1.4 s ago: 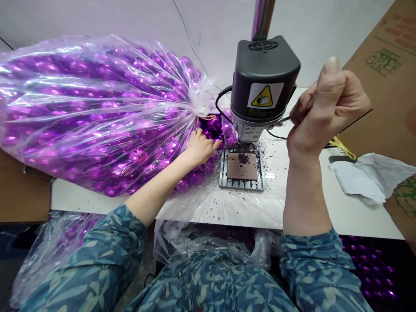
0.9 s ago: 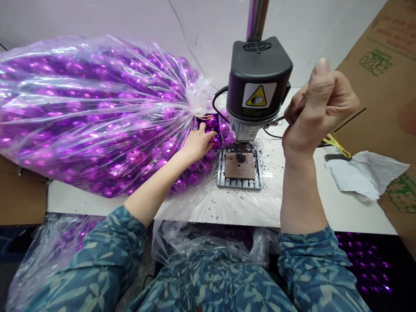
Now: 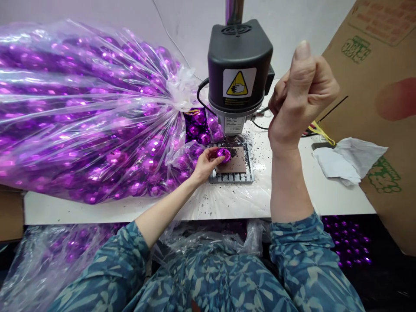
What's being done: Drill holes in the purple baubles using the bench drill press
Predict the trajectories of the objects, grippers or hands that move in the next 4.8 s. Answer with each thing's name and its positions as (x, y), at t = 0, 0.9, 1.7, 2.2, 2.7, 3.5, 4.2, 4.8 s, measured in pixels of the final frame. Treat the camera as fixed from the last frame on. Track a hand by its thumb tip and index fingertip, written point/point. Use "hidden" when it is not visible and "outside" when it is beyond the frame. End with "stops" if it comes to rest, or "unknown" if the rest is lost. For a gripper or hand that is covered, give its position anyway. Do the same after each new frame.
drill press feed lever: (266, 109) (266, 110) (263, 118) (263, 122) (264, 110) stops
purple faceted bauble: (224, 156) (231, 156) (231, 156) (231, 155) (227, 185) hidden hidden hidden
purple faceted bauble: hidden hidden hidden hidden hidden hidden (216, 166) (237, 206)
left hand: (225, 156)/(219, 149) (236, 161)/(228, 149) (236, 161)/(228, 150) (236, 162)/(228, 151) (234, 192)/(229, 179) (204, 141)/(208, 136) (214, 149)/(219, 156) (227, 186)/(228, 176)
right hand: (320, 47)/(293, 94) (318, 54)/(294, 95) (288, 116)/(278, 142) (274, 136)/(279, 154) (299, 45)/(293, 83) (308, 41)/(292, 91) (306, 49)/(293, 97) (318, 55)/(294, 98)

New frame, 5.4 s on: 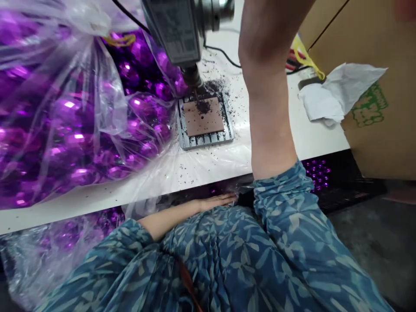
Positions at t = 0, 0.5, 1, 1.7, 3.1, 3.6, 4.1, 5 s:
purple faceted bauble: hidden hidden hidden (188, 122) hidden (183, 130) (189, 111) (204, 111)

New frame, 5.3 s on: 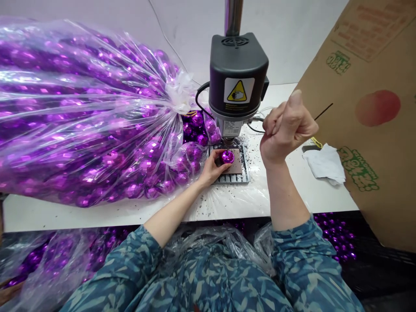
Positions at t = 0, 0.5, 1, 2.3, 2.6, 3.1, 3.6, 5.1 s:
purple faceted bauble: (228, 157) (228, 158) (228, 157) (221, 238) (225, 229) hidden hidden hidden
purple faceted bauble: hidden hidden hidden hidden hidden hidden (204, 134) (227, 157)
left hand: (233, 164)/(225, 151) (233, 164)/(225, 152) (233, 164)/(225, 152) (228, 237)/(223, 234) (218, 245)/(234, 233) (201, 145)/(209, 141) (206, 142)/(208, 130) (231, 163)/(226, 151)
right hand: (299, 92)/(276, 134) (289, 120)/(276, 146) (278, 134)/(268, 153) (294, 67)/(278, 94) (304, 69)/(283, 103) (305, 65)/(284, 104) (303, 67)/(281, 108) (301, 73)/(281, 109)

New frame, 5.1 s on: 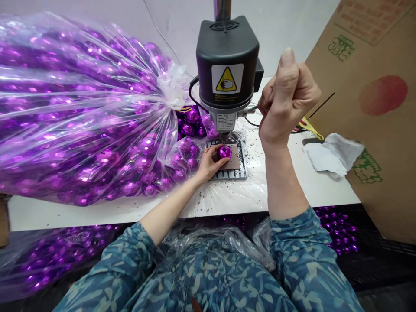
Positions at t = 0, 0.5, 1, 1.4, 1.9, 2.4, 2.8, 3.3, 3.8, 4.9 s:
purple faceted bauble: (225, 153) (225, 153) (225, 153) (225, 152) (224, 224) hidden hidden hidden hidden hidden
purple faceted bauble: hidden hidden hidden hidden hidden hidden (198, 128) (217, 161) (215, 156) (225, 153)
left hand: (229, 158)/(223, 146) (229, 158)/(224, 147) (229, 158)/(224, 147) (229, 158)/(224, 147) (222, 238)/(233, 231) (198, 143)/(205, 142) (199, 134)/(202, 123) (218, 162)/(214, 152) (215, 153)/(207, 149) (229, 160)/(222, 147)
right hand: (292, 54)/(275, 99) (286, 96)/(270, 131) (273, 118)/(270, 140) (276, 111)/(267, 137) (287, 67)/(273, 94) (290, 56)/(275, 99) (292, 57)/(275, 102) (294, 60)/(277, 104) (297, 66)/(275, 105) (296, 70)/(276, 111)

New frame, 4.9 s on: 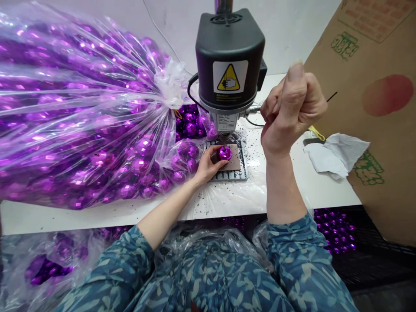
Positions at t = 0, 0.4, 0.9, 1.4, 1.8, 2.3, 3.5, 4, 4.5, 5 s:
purple faceted bauble: (225, 153) (225, 154) (225, 153) (224, 153) (224, 241) hidden hidden hidden hidden hidden
purple faceted bauble: hidden hidden hidden hidden hidden hidden (215, 156) (222, 154) (225, 153) (226, 153)
left hand: (229, 161)/(222, 147) (229, 161)/(222, 147) (229, 161)/(222, 147) (228, 159)/(220, 147) (223, 252)/(229, 232) (226, 240)/(225, 232) (214, 154)/(213, 148) (225, 158)/(220, 144) (229, 160)/(223, 146) (230, 161)/(222, 147)
right hand: (308, 68)/(281, 112) (290, 99)/(274, 135) (277, 121)/(271, 143) (298, 62)/(275, 115) (292, 81)/(279, 94) (299, 60)/(279, 103) (304, 63)/(279, 110) (312, 66)/(280, 111) (299, 75)/(279, 121) (285, 109)/(271, 138)

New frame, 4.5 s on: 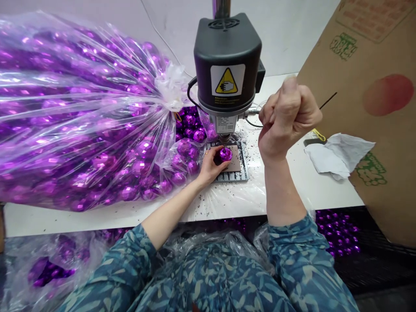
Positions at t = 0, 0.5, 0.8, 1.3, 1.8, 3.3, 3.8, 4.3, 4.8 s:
purple faceted bauble: (226, 154) (226, 154) (226, 155) (226, 155) (234, 229) hidden hidden hidden hidden
purple faceted bauble: hidden hidden hidden hidden hidden (212, 158) (221, 157) (210, 156) (220, 155)
left hand: (230, 162)/(223, 147) (230, 162)/(223, 148) (230, 162)/(223, 148) (230, 162)/(223, 148) (226, 240)/(241, 231) (213, 153)/(212, 153) (224, 164)/(219, 150) (215, 155)/(209, 149) (223, 156)/(218, 147)
right hand: (296, 78)/(278, 123) (283, 111)/(271, 140) (274, 123)/(271, 146) (278, 108)/(275, 139) (290, 71)/(279, 102) (303, 64)/(282, 109) (307, 65)/(281, 111) (305, 67)/(281, 110) (302, 22)/(282, 76)

